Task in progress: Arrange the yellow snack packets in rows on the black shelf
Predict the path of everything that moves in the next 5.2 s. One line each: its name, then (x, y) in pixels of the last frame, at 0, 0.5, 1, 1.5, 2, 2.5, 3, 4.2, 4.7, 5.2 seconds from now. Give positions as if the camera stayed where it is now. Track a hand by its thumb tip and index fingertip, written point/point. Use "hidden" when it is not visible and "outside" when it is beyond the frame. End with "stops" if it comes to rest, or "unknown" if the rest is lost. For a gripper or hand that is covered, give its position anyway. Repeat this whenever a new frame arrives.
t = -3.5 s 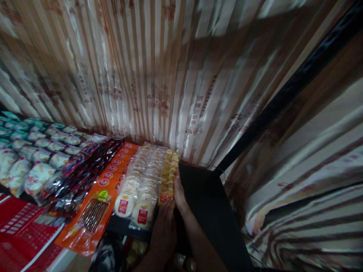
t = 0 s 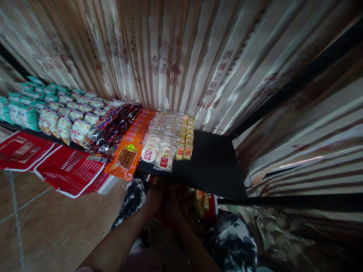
yellow snack packet with red label: hidden hidden (176, 199) (189, 195) (196, 187) (204, 181) (208, 145) (197, 127) stops
left hand: (156, 193)/(160, 189) (156, 196)/(160, 193) (169, 212)/(175, 207) (181, 204)/(185, 198) (193, 196)/(193, 193) (199, 187)/(201, 184) (211, 156)/(210, 149) unknown

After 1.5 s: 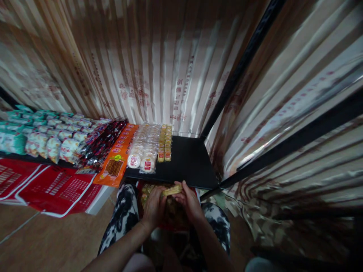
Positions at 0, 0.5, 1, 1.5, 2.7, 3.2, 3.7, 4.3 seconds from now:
yellow snack packet with red label: (172, 190) (177, 183) (183, 176) (184, 147) (177, 135) stops
left hand: (163, 196)/(166, 191) (171, 187)/(173, 186) (177, 179)/(179, 178) (185, 154)/(184, 149) unknown
right hand: (182, 183)/(176, 184) (181, 184)/(179, 181) (184, 178)/(182, 175) (185, 147)/(185, 146) (178, 136)/(178, 136) unknown

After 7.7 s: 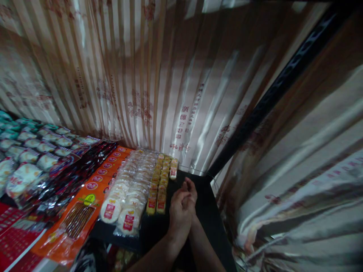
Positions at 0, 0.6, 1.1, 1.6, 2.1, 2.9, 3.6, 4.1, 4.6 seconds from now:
yellow snack packet with red label: hidden hidden hidden hidden outside outside (179, 242) (177, 186) (173, 175)
left hand: (189, 200)/(191, 196) outside (126, 269)/(128, 250) (126, 266)/(131, 254) outside outside (169, 248)/(172, 234) (179, 198)/(181, 192) (185, 187)/(184, 180)
right hand: (185, 185)/(185, 179) outside unknown

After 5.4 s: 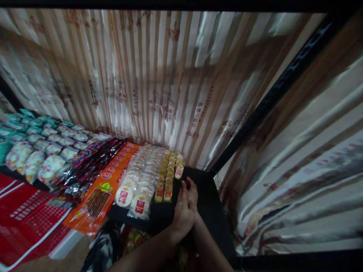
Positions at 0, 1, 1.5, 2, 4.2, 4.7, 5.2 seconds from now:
right hand: (184, 184)/(186, 179) (144, 261)/(140, 253) (146, 247)/(142, 244) (151, 267)/(149, 260) (181, 184)/(180, 176) stops

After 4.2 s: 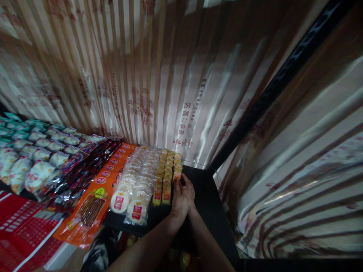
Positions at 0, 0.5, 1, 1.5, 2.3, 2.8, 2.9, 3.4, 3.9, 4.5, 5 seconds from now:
yellow snack packet with red label: hidden hidden hidden hidden hidden hidden hidden hidden outside (171, 267) (179, 241)
right hand: (179, 184)/(178, 176) (179, 183)/(176, 176) (178, 184)/(177, 177) (183, 205)/(182, 196) (140, 255)/(135, 242) unknown

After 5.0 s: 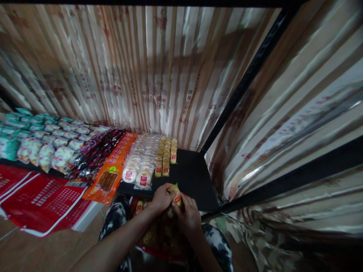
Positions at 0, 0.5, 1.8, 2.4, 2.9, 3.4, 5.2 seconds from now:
yellow snack packet with red label: (176, 196) (178, 171) (173, 161) stops
left hand: (174, 192)/(176, 190) (179, 179)/(179, 172) (180, 173)/(181, 165) (155, 221)/(160, 218) unknown
right hand: (175, 203)/(178, 193) (179, 177)/(180, 171) (176, 168)/(176, 164) (167, 211)/(164, 206) (152, 231)/(146, 226) (144, 207)/(141, 207) (173, 222)/(174, 214)

